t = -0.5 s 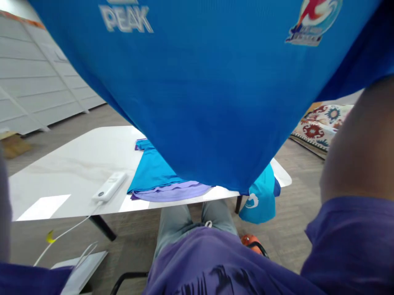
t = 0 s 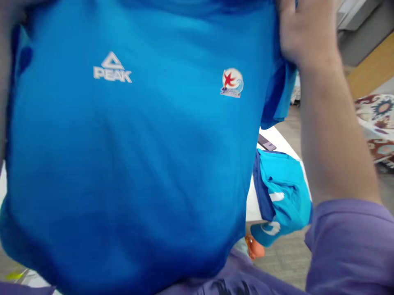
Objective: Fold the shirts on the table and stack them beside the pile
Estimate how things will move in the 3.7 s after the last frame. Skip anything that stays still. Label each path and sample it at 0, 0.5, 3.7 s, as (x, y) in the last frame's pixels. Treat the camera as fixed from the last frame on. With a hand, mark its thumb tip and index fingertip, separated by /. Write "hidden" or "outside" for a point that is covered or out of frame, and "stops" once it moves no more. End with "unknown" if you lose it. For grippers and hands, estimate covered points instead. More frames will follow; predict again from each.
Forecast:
turquoise T-shirt with green PEAK logo: (284, 195) (284, 195) (239, 264)

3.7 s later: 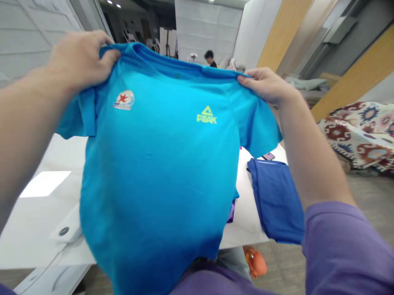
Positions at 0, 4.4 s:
turquoise T-shirt with green PEAK logo: (163, 164) (84, 220)
right hand: (234, 78)/(235, 90) (315, 195)/(313, 194)

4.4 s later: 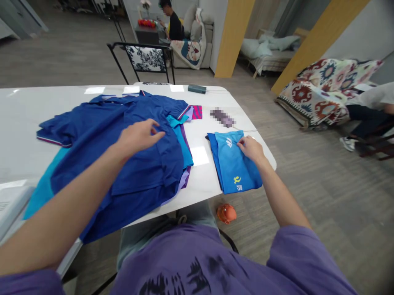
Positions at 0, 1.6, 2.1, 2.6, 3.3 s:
blue Yantai Marathon T-shirt: (237, 162) hidden (105, 121) (93, 111) (130, 125)
navy T-shirt with grey shoulder patches: hidden hidden (255, 169) (255, 169) (232, 162)

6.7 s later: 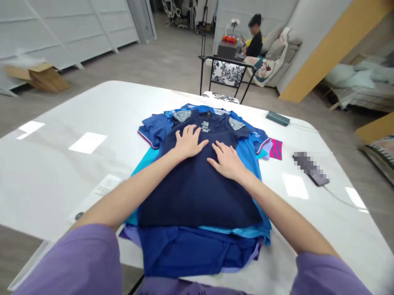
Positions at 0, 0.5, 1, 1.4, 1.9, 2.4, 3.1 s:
dark blue polo shirt: (191, 252) (166, 238) (136, 170) (93, 165) (63, 170) (52, 179) (173, 119)
blue Yantai Marathon T-shirt: (249, 160) (245, 164) (195, 140) (157, 134) (129, 156) (120, 150) (173, 107)
navy T-shirt with grey shoulder patches: (200, 180) (199, 175) (159, 139) (120, 130) (103, 127) (82, 128) (167, 109)
pile of turquoise, purple and pink shirts: (240, 262) (235, 249) (177, 184) (138, 174) (140, 154) (134, 152) (171, 133)
left hand: (208, 138)/(202, 126) (197, 153)/(194, 139) (157, 122)/(158, 113) (115, 116)/(118, 107) (99, 129)/(87, 123) (81, 135)/(69, 127) (205, 152)/(199, 135)
right hand: (209, 159)/(213, 144) (208, 167)/(218, 151) (161, 132)/(177, 121) (112, 121)/(134, 112) (119, 125)/(138, 112) (124, 121)/(139, 110) (317, 186)/(339, 179)

